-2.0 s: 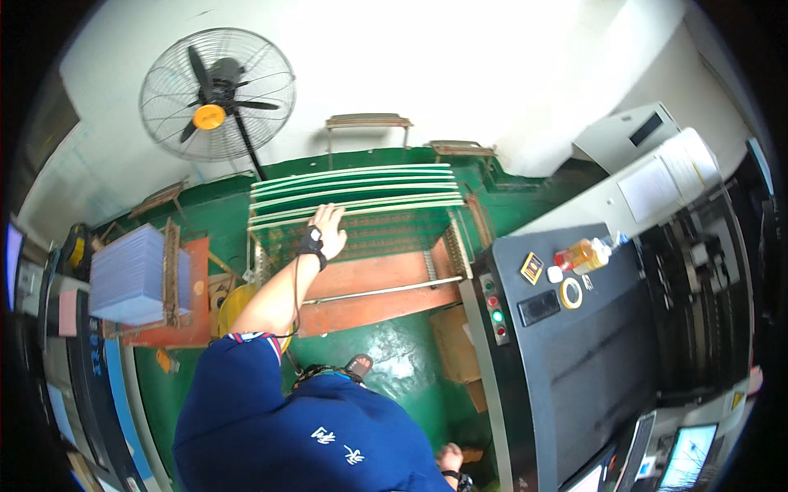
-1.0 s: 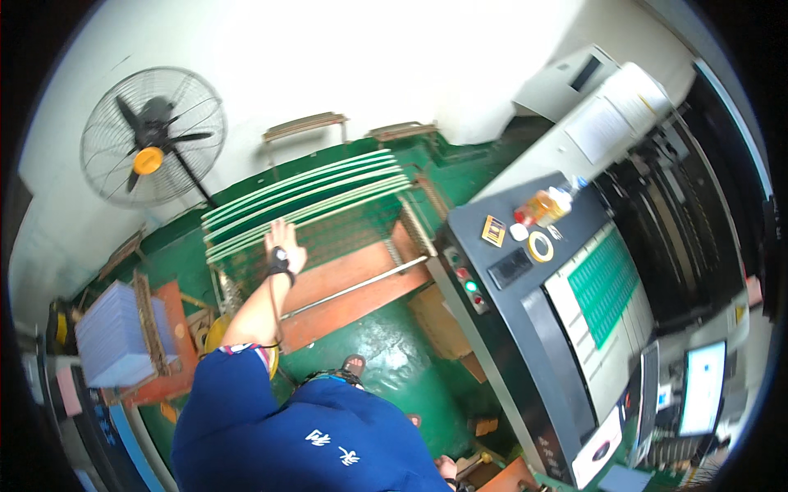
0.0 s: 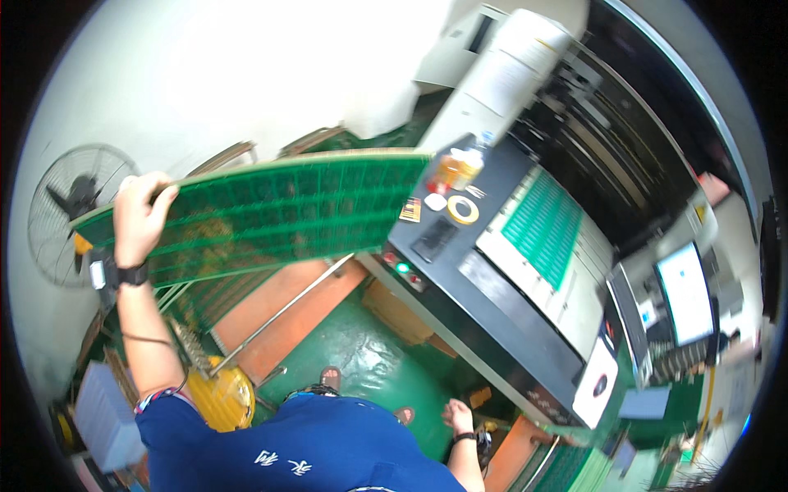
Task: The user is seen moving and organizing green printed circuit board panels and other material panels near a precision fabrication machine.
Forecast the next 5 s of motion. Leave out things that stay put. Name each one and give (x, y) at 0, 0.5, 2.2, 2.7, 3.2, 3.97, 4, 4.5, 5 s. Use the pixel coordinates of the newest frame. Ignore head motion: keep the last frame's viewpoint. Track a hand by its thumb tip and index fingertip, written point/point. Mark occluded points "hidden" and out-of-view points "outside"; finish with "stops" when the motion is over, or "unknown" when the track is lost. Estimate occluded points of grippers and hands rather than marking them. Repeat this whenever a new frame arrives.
plain green circuit board panel: (271, 212) (457, 346) (607, 268) (620, 280) (630, 286) (575, 256) (565, 251) (540, 224) (541, 222)
green circuit board panel with white print: (542, 228) (542, 228) (542, 228) (535, 228) (533, 229) (527, 209) (523, 206) (485, 186) (475, 177)
left hand: (171, 190)/(165, 192) (503, 286)/(514, 285) (528, 254)/(524, 253) (489, 224)/(485, 231) (491, 224)/(486, 227) (482, 233)/(486, 239) (482, 234)/(486, 242) (477, 237)/(482, 248) (473, 240)/(478, 251)
right hand: (451, 402)/(449, 400) (459, 420)/(444, 419) (581, 328)/(570, 321) (576, 333)/(566, 325) (582, 333)/(569, 321) (569, 323)/(559, 323) (569, 320)/(559, 320) (535, 288)/(544, 285) (533, 290)/(542, 281)

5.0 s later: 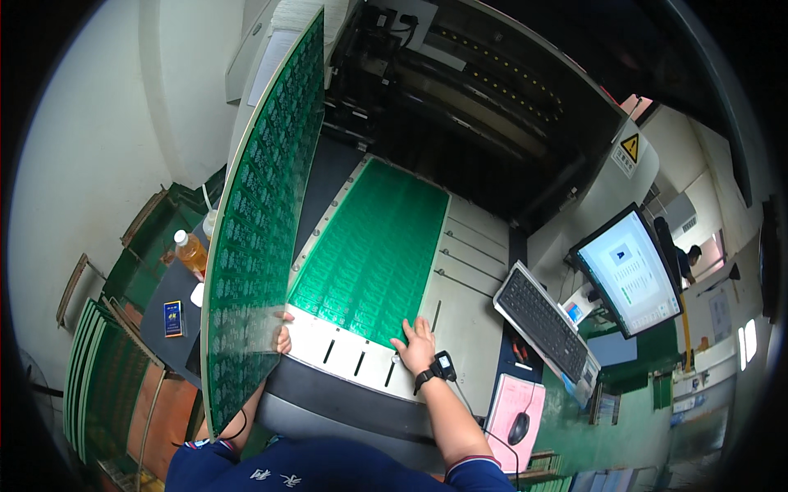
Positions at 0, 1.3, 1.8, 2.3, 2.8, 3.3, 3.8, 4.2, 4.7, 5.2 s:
plain green circuit board panel: (374, 250) (398, 242) (398, 242) (398, 242) (398, 242) (398, 242) (398, 242) (398, 242) hidden hidden
green circuit board panel with white print: (259, 228) (291, 211) (379, 266) (593, 487) outside outside outside outside outside outside
left hand: (270, 321)/(288, 328) (273, 310)/(290, 318) (336, 341)/(347, 351) outside outside (545, 463)/(538, 472) (542, 456)/(532, 448) (538, 456)/(531, 447) (540, 453)/(534, 455) (512, 470)/(506, 462)
right hand: (392, 341)/(405, 321) (408, 443)/(412, 435) (411, 478)/(421, 466) outside unknown

